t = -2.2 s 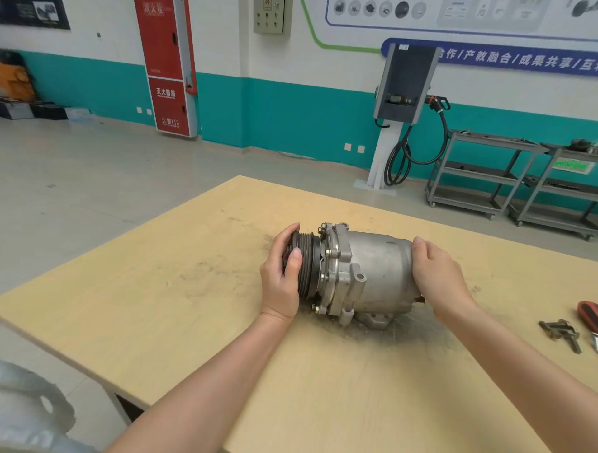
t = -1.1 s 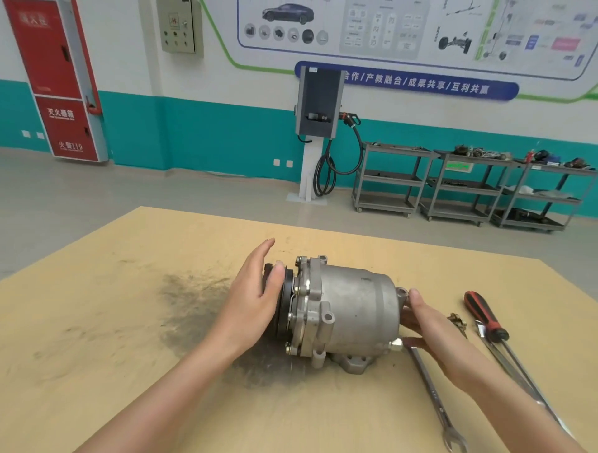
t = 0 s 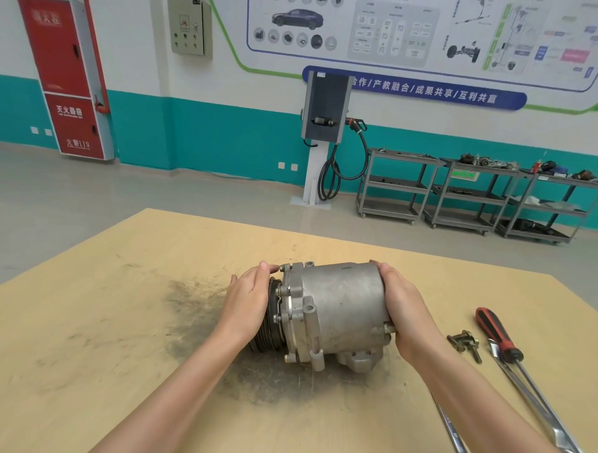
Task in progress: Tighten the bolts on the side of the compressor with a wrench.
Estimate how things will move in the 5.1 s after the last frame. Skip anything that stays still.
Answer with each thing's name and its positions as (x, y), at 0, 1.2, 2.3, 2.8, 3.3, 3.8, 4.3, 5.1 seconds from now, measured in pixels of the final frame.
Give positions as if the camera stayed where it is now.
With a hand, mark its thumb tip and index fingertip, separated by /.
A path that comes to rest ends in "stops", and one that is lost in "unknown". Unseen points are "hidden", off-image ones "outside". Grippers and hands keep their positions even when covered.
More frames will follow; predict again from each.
silver metal compressor: (324, 313) (339, 314) (325, 310) (351, 309) (363, 290) (331, 289) (310, 294) (313, 293)
left hand: (261, 261)/(280, 263) (340, 293)/(344, 276) (352, 330)/(329, 271) (377, 339)/(352, 267) (370, 307)/(338, 250) (321, 280)/(301, 251) (294, 292)/(278, 261) (307, 325)/(281, 266)
right hand: (381, 263)/(364, 260) (395, 271)/(371, 258) (387, 262)/(354, 252) (412, 256)/(380, 249) (370, 213)/(357, 229) (318, 202)/(332, 227) (290, 207)/(310, 221) (370, 264)/(338, 277)

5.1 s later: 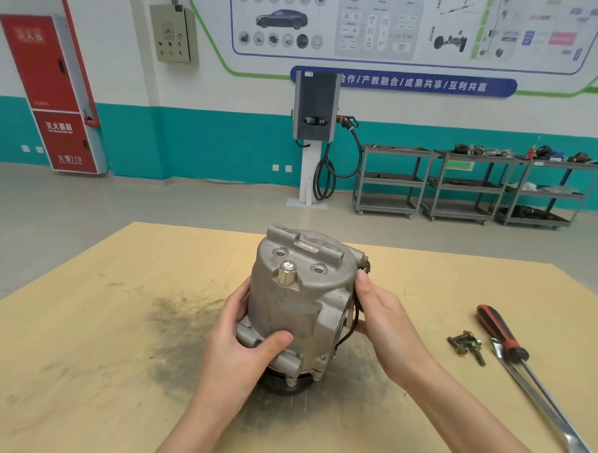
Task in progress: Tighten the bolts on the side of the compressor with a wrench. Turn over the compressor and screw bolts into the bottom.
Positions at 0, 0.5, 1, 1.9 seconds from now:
silver metal compressor: (299, 306) (354, 301) (357, 297) (349, 300)
left hand: (292, 342)/(263, 279) (342, 329)/(317, 269) (356, 391)/(302, 278) (325, 354)/(311, 278)
right hand: (358, 271)/(327, 285) (415, 283)/(383, 299) (470, 327)/(467, 320) (447, 350)/(444, 347)

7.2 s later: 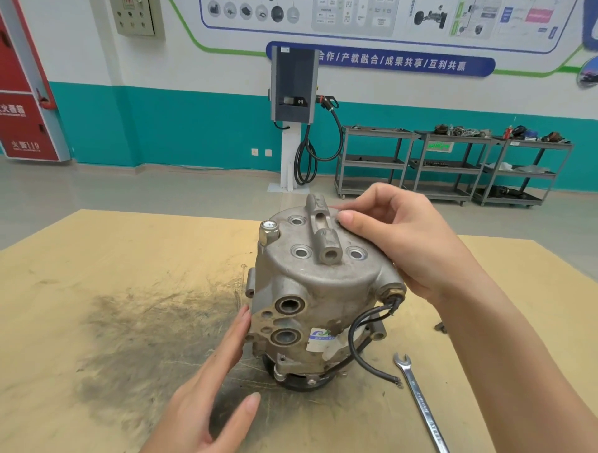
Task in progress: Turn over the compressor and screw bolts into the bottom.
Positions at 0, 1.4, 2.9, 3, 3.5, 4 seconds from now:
left hand: (277, 398)/(248, 307) (262, 396)/(248, 313) (262, 393)/(248, 315) (261, 393)/(247, 315) (263, 394)/(247, 315) (263, 399)/(247, 318)
right hand: (335, 217)/(341, 218) (334, 217)/(345, 216) (341, 216)/(331, 210) (339, 219)/(332, 215) (336, 220)/(340, 217) (333, 221)/(343, 218)

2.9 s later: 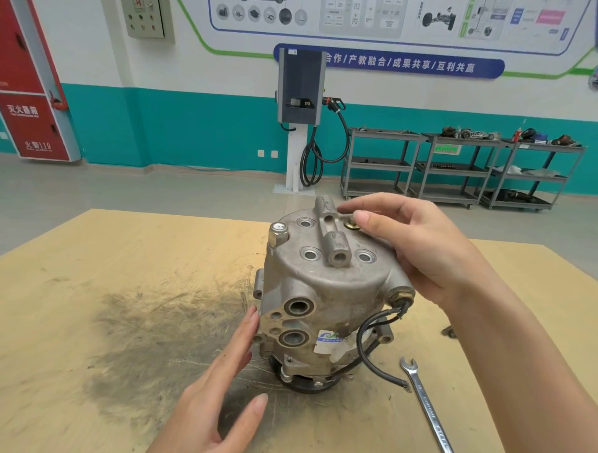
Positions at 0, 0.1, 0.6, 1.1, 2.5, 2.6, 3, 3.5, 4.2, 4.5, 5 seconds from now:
brass hex bolt: hidden hidden hidden hidden hidden hidden hidden hidden (439, 303) (407, 218) (368, 241)
left hand: (270, 393)/(257, 315) (269, 393)/(256, 315) (271, 394)/(256, 315) (271, 399)/(256, 318) (279, 400)/(259, 317) (275, 396)/(258, 317) (267, 402)/(259, 323) (268, 398)/(257, 320) (271, 400)/(258, 324) (273, 395)/(254, 321) (268, 396)/(250, 315)
right hand: (350, 218)/(340, 213) (348, 221)/(341, 217) (345, 223)/(349, 220) (342, 223)/(351, 220) (342, 223)/(348, 222) (342, 222)/(345, 222) (404, 254)/(401, 258) (460, 318)/(460, 319) (435, 289)/(442, 288) (401, 227)/(401, 200) (354, 252)/(356, 234)

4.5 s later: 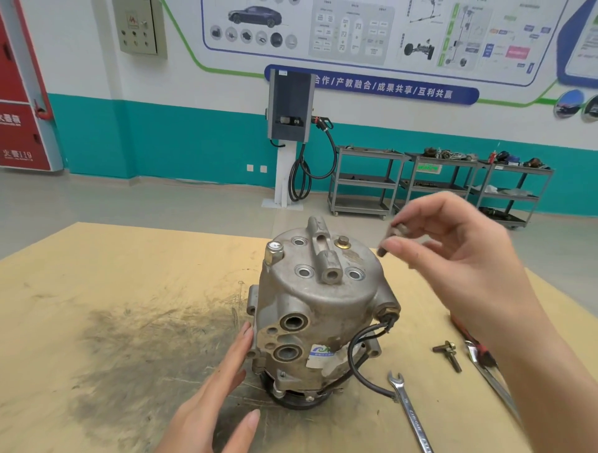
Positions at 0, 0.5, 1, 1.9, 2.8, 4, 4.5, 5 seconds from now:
brass hex bolt: (392, 239) (356, 258) (355, 261) (353, 267) (349, 267) stops
right hand: (387, 248)/(388, 223) (345, 269)/(347, 253) (349, 271)/(352, 260) (361, 278)/(343, 260) (349, 270)/(346, 267) (361, 273)/(343, 267) (358, 274)/(344, 269) (347, 272)/(350, 268)

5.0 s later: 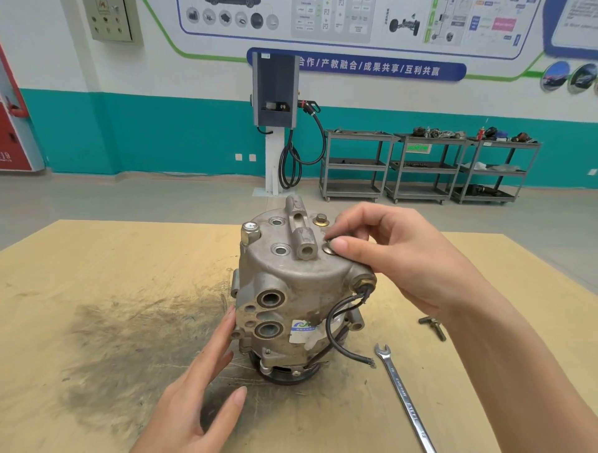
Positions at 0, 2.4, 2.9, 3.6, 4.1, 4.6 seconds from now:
pair of hex bolts: (433, 326) (433, 326) (419, 315) hidden (146, 180) hidden
right hand: (324, 248)/(326, 244) (415, 293)/(422, 288) (429, 316)/(425, 313) (334, 175)/(328, 177) (253, 215)/(264, 202) (255, 238)/(270, 222)

